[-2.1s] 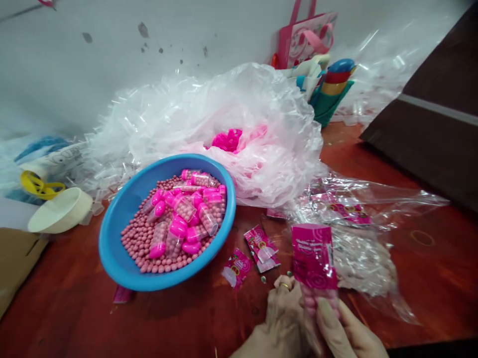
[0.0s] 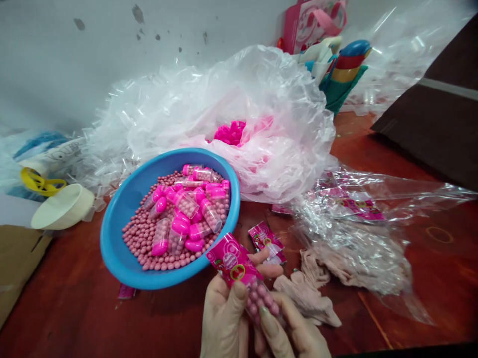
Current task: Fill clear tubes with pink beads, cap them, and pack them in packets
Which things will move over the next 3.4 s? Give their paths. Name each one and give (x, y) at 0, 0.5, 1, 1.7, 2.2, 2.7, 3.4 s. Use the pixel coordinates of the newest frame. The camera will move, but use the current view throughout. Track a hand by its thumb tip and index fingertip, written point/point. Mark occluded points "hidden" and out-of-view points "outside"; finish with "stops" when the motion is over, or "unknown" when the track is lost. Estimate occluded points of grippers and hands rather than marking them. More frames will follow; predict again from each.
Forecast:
pink packet with bead tube inside: (239, 273) (244, 277) (244, 284) (230, 274) (237, 274) (231, 269) (232, 273)
left hand: (244, 277)/(253, 265) (246, 274)/(259, 275) (240, 288)/(251, 283) (216, 278)/(229, 262) (220, 261)/(244, 293) (221, 254)/(238, 282) (218, 261)/(235, 277)

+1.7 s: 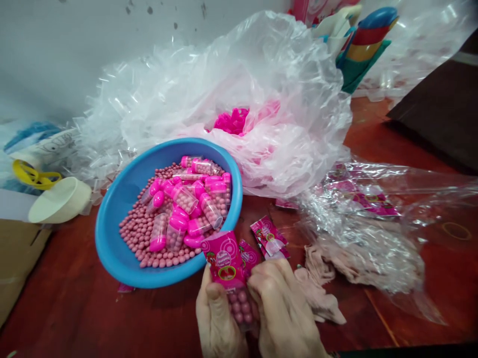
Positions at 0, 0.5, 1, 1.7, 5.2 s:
left hand: (215, 281)/(230, 260) (220, 260)/(246, 293) (221, 254)/(239, 281) (218, 262)/(236, 276) (235, 278)/(244, 273)
right hand: (256, 285)/(244, 292) (258, 284)/(254, 280) (268, 296)/(245, 270) (262, 298)/(239, 285) unknown

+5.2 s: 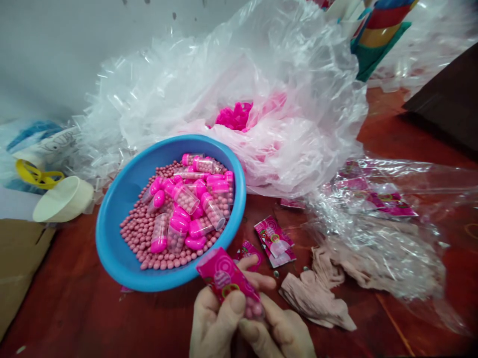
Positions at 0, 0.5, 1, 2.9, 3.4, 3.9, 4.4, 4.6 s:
pink packet with bead tube inside: (230, 284) (228, 296) (133, 339) (114, 286) stops
pink printed packet: (249, 254) (249, 254) (249, 254) (249, 297) outside hidden hidden hidden
left hand: (238, 284)/(248, 278) (225, 296)/(236, 291) (138, 332)/(135, 324) (252, 281)/(243, 266) (250, 292)/(255, 306) (235, 318)/(227, 320) (166, 293)/(174, 268) (151, 278)/(158, 264)

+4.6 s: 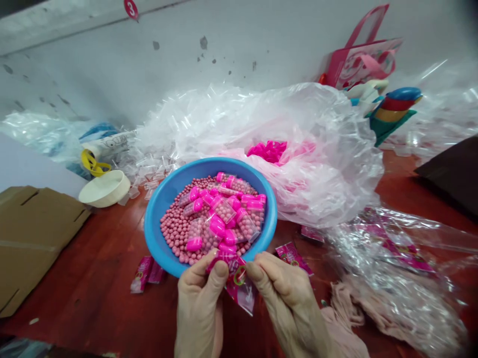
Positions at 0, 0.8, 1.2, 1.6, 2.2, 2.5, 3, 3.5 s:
pink printed packet: (235, 277) (199, 237) (217, 243) (220, 243) (224, 240) (221, 238) (226, 242) (228, 244)
clear bead tube with pink cap: (246, 224) (237, 255) (250, 282) (251, 273) (248, 267) (252, 266) (253, 272) (254, 272)
left hand: (224, 259)/(218, 253) (183, 221)/(188, 219) (210, 223)/(208, 223) (216, 226)/(218, 228) (215, 224)/(219, 224) (238, 245)/(227, 233) (244, 251)/(230, 239) (247, 253)/(242, 246)
right hand: (250, 261)/(263, 301) (237, 265)/(237, 249) (252, 282)/(249, 269) (256, 276)/(250, 265) (249, 278)/(253, 254) (250, 278)/(254, 255) (251, 287)/(253, 263) (253, 288)/(257, 265)

